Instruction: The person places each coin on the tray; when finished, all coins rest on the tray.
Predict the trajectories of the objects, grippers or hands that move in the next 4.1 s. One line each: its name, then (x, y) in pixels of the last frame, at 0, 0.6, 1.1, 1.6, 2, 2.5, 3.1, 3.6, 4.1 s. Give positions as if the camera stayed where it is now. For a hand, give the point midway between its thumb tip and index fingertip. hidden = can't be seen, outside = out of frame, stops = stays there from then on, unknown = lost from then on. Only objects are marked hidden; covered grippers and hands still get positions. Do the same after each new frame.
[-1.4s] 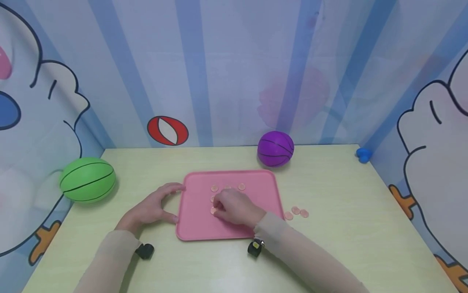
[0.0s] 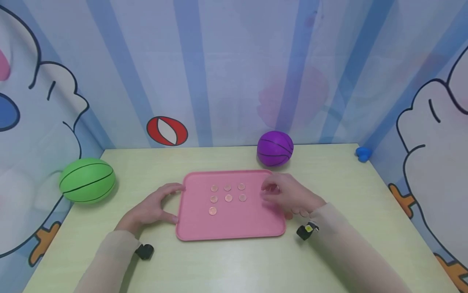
right hand: (259, 191) (286, 200) (287, 203) (286, 203) stops

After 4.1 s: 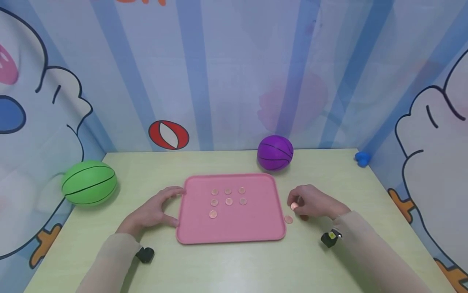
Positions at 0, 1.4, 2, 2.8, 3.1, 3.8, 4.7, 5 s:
copper coin: (294, 206) (294, 206) (289, 198) (248, 204) (237, 207) (232, 214) stops
right hand: (287, 203) (287, 203) (283, 196) (246, 201) (235, 204) (231, 208) (228, 208) (233, 204)

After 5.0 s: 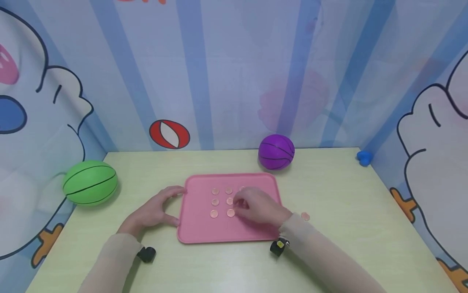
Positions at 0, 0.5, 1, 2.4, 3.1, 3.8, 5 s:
right hand: (234, 203) (262, 196) (290, 204) (295, 205) stops

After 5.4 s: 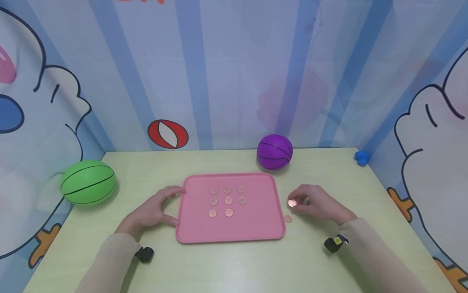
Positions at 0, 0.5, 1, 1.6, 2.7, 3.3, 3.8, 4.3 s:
copper coin: (292, 203) (272, 204) (252, 209) (246, 211) stops
right hand: (286, 200) (266, 200) (249, 205) (243, 206) (242, 207) (251, 201) (277, 199) (283, 209)

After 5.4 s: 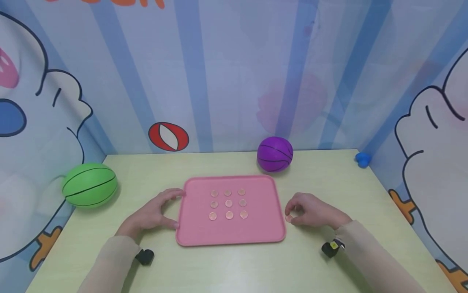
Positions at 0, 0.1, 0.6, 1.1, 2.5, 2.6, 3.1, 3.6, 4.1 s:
copper coin: (289, 219) (289, 219) (289, 218) (290, 216) (291, 213) (291, 213) (281, 205) (248, 210) (225, 220)
right hand: (284, 213) (284, 213) (285, 213) (285, 211) (284, 208) (285, 208) (275, 201) (245, 206) (224, 216)

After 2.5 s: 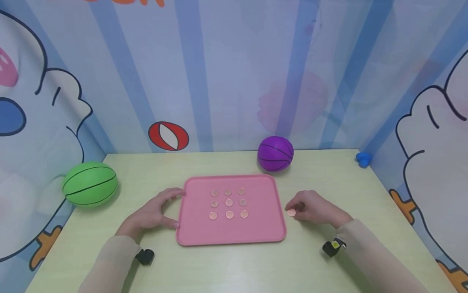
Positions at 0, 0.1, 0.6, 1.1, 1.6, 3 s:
copper coin: (291, 212) (292, 212) (281, 204) (248, 209) (225, 220) (214, 229)
right hand: (285, 207) (285, 208) (276, 201) (245, 206) (224, 216) (215, 222)

